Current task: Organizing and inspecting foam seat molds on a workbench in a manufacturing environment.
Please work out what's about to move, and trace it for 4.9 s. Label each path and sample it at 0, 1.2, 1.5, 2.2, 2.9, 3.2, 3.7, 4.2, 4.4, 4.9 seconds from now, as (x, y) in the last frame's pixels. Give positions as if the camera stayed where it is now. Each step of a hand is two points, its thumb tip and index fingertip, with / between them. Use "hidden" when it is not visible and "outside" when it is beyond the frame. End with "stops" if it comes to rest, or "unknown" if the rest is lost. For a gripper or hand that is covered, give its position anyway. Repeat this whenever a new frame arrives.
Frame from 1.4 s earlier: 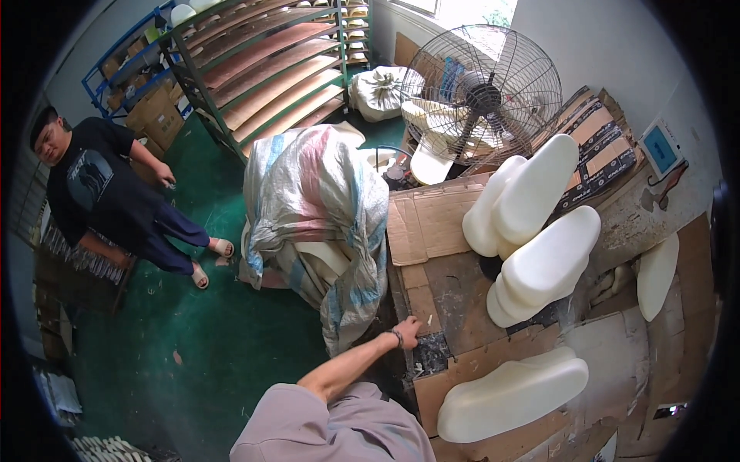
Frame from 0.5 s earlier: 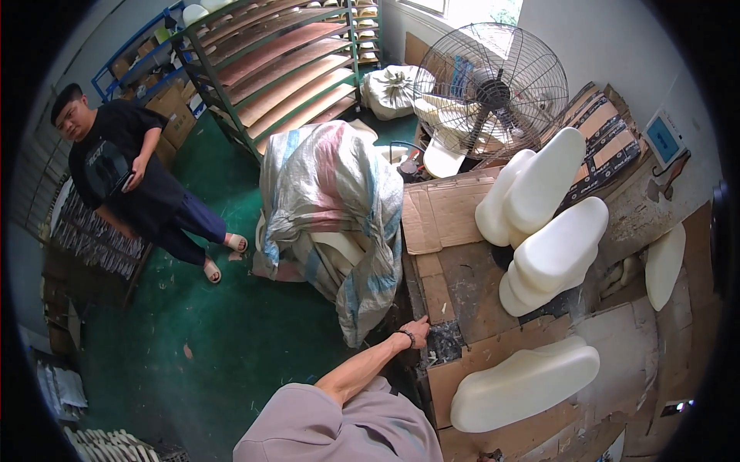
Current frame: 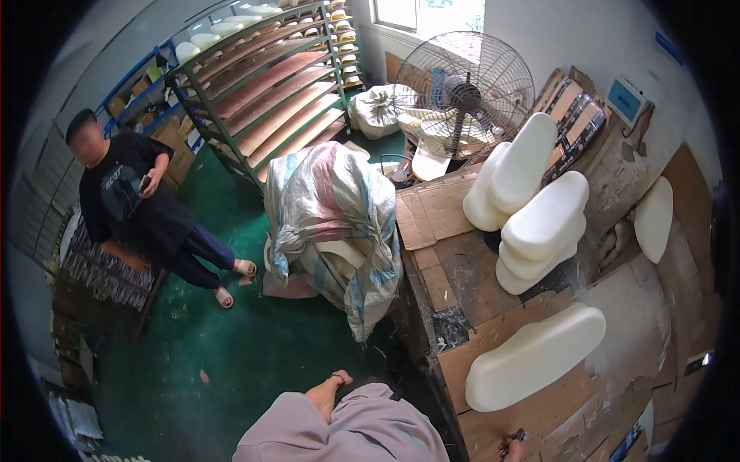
metal spray gun with green collar: (512, 440) (502, 445) (483, 450) outside outside outside outside outside outside outside
white foam seat mold: (536, 359) (536, 359) (536, 359) (536, 359) (536, 359) (538, 357) (541, 362) (545, 365) (548, 371) (543, 364)
left hand: (349, 382)/(346, 383) (363, 363)/(365, 363) (385, 360)/(388, 357) (461, 375)/(460, 365) (457, 379)/(462, 376) (475, 379)/(469, 381) (473, 365)/(474, 371) (475, 362)/(479, 369) (477, 370)/(482, 378) (476, 370)/(479, 379)
right hand: (516, 435)/(516, 434) (495, 444)/(496, 445) (477, 449)/(479, 449) outside outside outside outside outside outside outside

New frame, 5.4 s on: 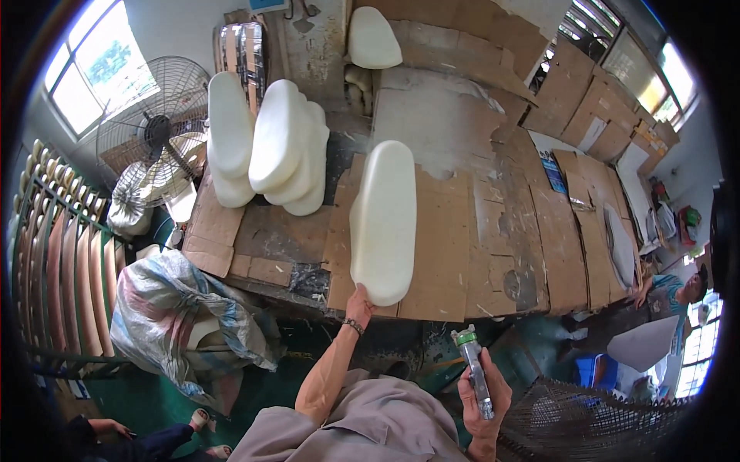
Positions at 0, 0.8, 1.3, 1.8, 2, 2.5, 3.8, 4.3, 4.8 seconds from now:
metal spray gun with green collar: (474, 370) (481, 392) (474, 407) (479, 407) (475, 411) (472, 421) (440, 351) (452, 349) (456, 352)
white foam seat mold: (385, 222) (392, 223) (397, 229) (397, 229) (397, 229) (394, 230) (266, 122) (259, 122) (274, 126)
left hand: (359, 282)/(370, 281) (350, 284)/(368, 283) (329, 316)/(345, 323) (313, 355)/(325, 366) (324, 339)/(333, 349) (342, 292)/(358, 295) (237, 179)/(252, 169) (231, 163)/(242, 157) (243, 165)/(251, 170)
right hand: (467, 377)/(488, 348) (471, 398)/(489, 372) (468, 415)/(483, 389) (470, 418)/(481, 392) (468, 422)/(479, 396) (469, 429)/(479, 402) (441, 359)/(445, 332) (449, 359)/(457, 334) (451, 362)/(463, 335)

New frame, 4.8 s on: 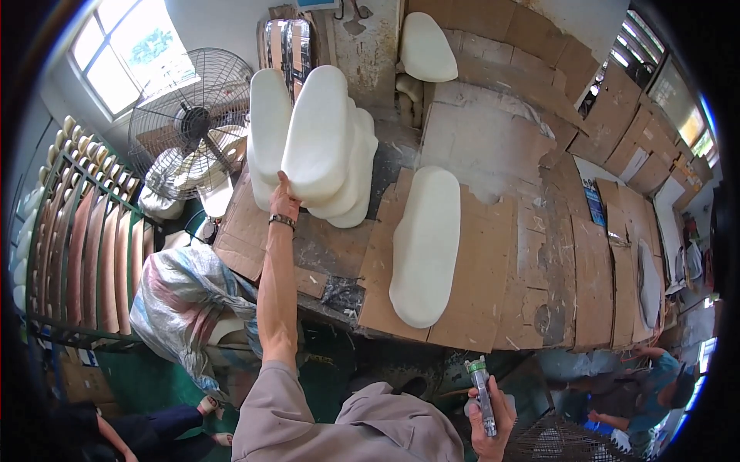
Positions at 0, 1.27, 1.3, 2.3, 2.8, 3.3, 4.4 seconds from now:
metal spray gun with green collar: (482, 395) (471, 384) (472, 386) (489, 392) (503, 410) (499, 434) (499, 452)
left hand: (281, 171)/(289, 175) (278, 193)/(284, 194) (277, 202)/(284, 203) (343, 356)/(342, 359) (348, 362)/(347, 365) (352, 370)/(350, 374) (373, 326)/(378, 326)
right hand: (475, 404)/(492, 379) (464, 394)/(480, 367) (464, 393)/(480, 367) (481, 399)/(499, 374) (491, 416)/(510, 395) (492, 439)/(509, 418) outside/(502, 440)

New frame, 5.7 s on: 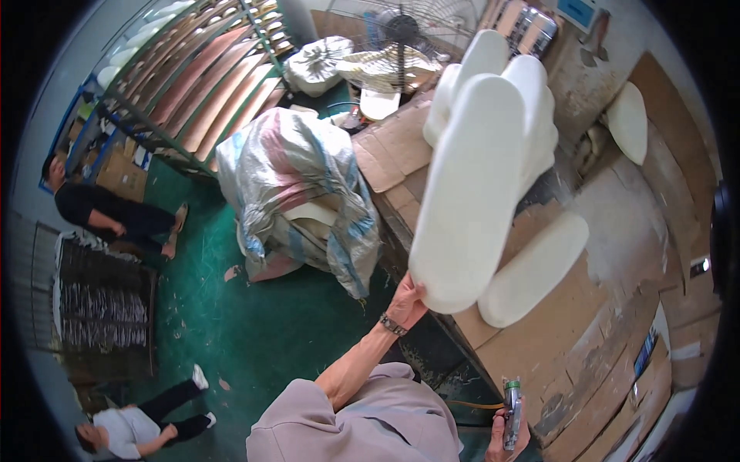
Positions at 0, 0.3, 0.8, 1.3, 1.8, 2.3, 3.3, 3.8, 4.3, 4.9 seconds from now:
metal spray gun with green collar: (512, 412) (499, 380) (486, 348) (478, 350) (463, 366) (470, 373) (489, 374) (496, 410) (497, 434) (521, 437)
white foam seat mold: (467, 193) (386, 146) (395, 149) stops
left hand: (424, 284)/(432, 261) (375, 211)/(380, 197) (377, 185)/(386, 181) (365, 206)/(366, 205) (258, 253)/(253, 249) (252, 241)/(249, 236) (355, 334)/(355, 331) (472, 295)/(468, 286) (479, 294)/(477, 296) (477, 296)/(477, 297)
right hand: (503, 415)/(518, 398) (492, 386)/(504, 369) (480, 357)/(492, 335) (472, 358)/(480, 334) (459, 374)/(465, 349) (468, 382)/(470, 359) (480, 383)/(502, 361) (487, 413)/(506, 403) (487, 439)/(511, 427) (508, 441)/(539, 428)

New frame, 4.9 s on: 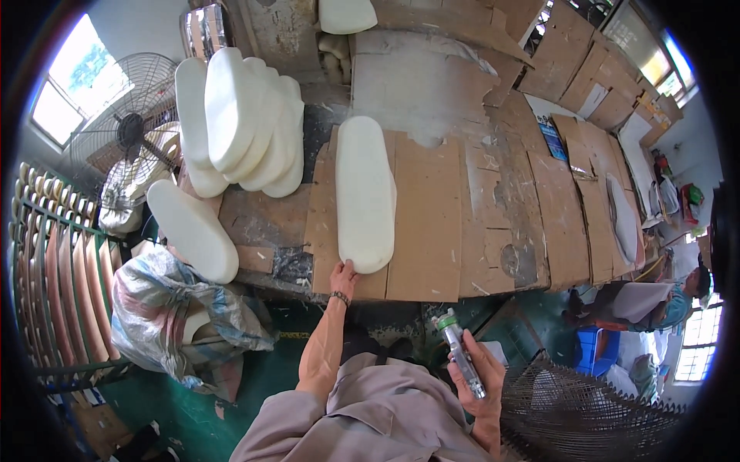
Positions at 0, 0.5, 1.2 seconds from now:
metal spray gun with green collar: (460, 352) (460, 340) (502, 383)
white foam seat mold: (365, 194) (373, 188) (425, 218)
left hand: (347, 259)/(350, 258) (355, 240)/(356, 233) (393, 265)/(397, 263)
right hand: (454, 364)/(468, 331) (453, 348)/(468, 318) (496, 390)/(513, 366)

